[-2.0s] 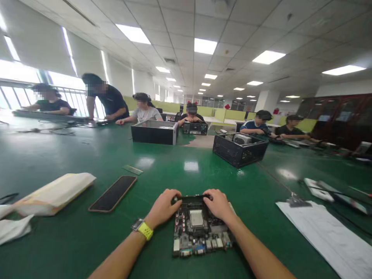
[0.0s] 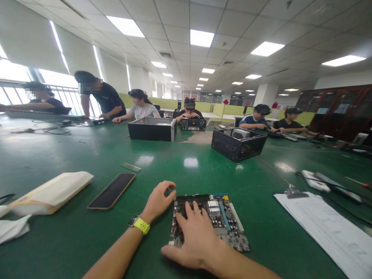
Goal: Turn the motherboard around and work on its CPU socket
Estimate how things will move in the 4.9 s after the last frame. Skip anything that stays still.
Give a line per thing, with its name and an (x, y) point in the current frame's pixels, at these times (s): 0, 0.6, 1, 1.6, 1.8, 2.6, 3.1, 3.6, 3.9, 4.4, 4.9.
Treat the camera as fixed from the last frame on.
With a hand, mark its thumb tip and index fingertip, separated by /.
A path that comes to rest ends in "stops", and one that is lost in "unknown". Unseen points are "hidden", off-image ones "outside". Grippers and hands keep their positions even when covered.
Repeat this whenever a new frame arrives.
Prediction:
black computer motherboard: (208, 222) (236, 180) (241, 175) (202, 218) stops
left hand: (175, 192)/(177, 189) (175, 191)/(176, 190) (177, 192)/(178, 191) (181, 201)/(182, 183) (180, 200)/(182, 188) (178, 195)/(180, 197) (178, 195)/(180, 196) (178, 194)/(180, 196) stops
right hand: (161, 257)/(175, 213) (220, 186)/(225, 183) (230, 182)/(232, 187) (202, 194)/(202, 186) (205, 195)/(204, 189) (208, 194)/(206, 195) (210, 194)/(206, 194) stops

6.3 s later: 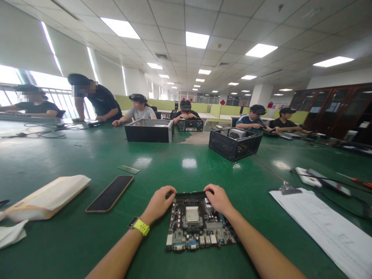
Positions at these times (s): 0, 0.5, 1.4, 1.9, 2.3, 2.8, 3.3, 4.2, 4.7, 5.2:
black computer motherboard: (201, 219) (201, 219) (208, 211) (239, 177) (216, 199) (201, 215) stops
left hand: (174, 195)/(176, 196) (175, 195)/(177, 196) (172, 190)/(174, 191) (174, 192)/(176, 193) (177, 192)/(178, 186) (178, 200)/(180, 188) (177, 200)/(179, 194) stops
right hand: (209, 193)/(204, 194) (208, 193)/(204, 193) (175, 227)/(181, 215) (224, 182)/(224, 182) (189, 215)/(193, 216) (203, 190)/(201, 186) (206, 193)/(202, 193) stops

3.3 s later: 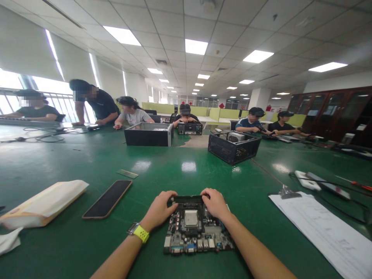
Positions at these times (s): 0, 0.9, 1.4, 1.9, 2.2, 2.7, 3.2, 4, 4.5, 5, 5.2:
black computer motherboard: (198, 223) (198, 223) (198, 223) (199, 222) (198, 223) (198, 223) (202, 223) (234, 188) (197, 225) (196, 222) (196, 214)
left hand: (176, 204)/(178, 198) (174, 197)/(177, 199) (174, 198)/(176, 199) (174, 198)/(177, 200) (174, 198)/(176, 199) (174, 198)/(176, 200) (174, 198)/(177, 197) (175, 195)/(176, 192) (178, 205)/(179, 193) (178, 202)/(180, 201) (179, 201)/(180, 200)
right hand: (205, 197)/(201, 197) (204, 197)/(200, 197) (204, 197)/(200, 197) (203, 196)/(200, 196) (203, 196)/(199, 197) (199, 194)/(198, 190) (158, 254)/(172, 218) (212, 195)/(214, 191) (193, 200)/(195, 191) (199, 198)/(197, 196) (201, 198)/(196, 199)

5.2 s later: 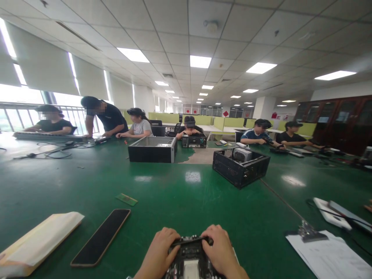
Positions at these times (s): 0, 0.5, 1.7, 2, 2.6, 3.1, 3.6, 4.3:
black computer motherboard: (200, 265) (201, 273) (198, 257) (197, 252) (201, 271) outside outside outside
left hand: (180, 246)/(182, 244) (179, 245)/(181, 245) (172, 243)/(176, 243) (173, 242)/(176, 243) (172, 245)/(175, 246) stops

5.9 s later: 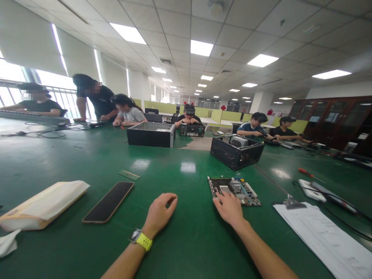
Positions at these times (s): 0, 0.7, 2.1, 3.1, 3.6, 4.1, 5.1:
black computer motherboard: (233, 191) (206, 235) (204, 241) stops
left hand: (177, 200)/(178, 200) (180, 213)/(183, 197) (176, 207)/(179, 210) stops
right hand: (214, 199)/(215, 195) (211, 206)/(207, 204) (207, 208)/(202, 207) stops

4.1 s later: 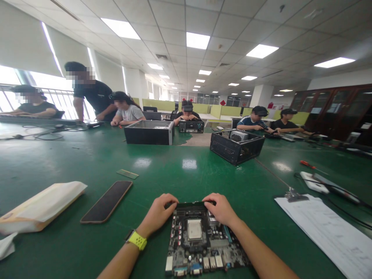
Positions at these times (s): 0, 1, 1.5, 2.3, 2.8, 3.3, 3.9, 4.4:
black computer motherboard: (205, 236) (205, 236) (205, 236) (218, 207) (231, 188) (206, 231) (204, 241) (204, 241)
left hand: (177, 204)/(179, 206) (176, 204)/(178, 207) (175, 205)/(178, 207) (171, 197)/(174, 197) (173, 199)/(176, 198) (180, 212)/(184, 197) (174, 209)/(177, 209) (175, 209)/(178, 210)
right hand: (207, 203)/(202, 203) (206, 204)/(202, 204) (207, 204)/(203, 203) (191, 226)/(192, 206) (212, 199)/(213, 192) (202, 203)/(201, 193) (205, 207)/(202, 207) (208, 204)/(203, 205)

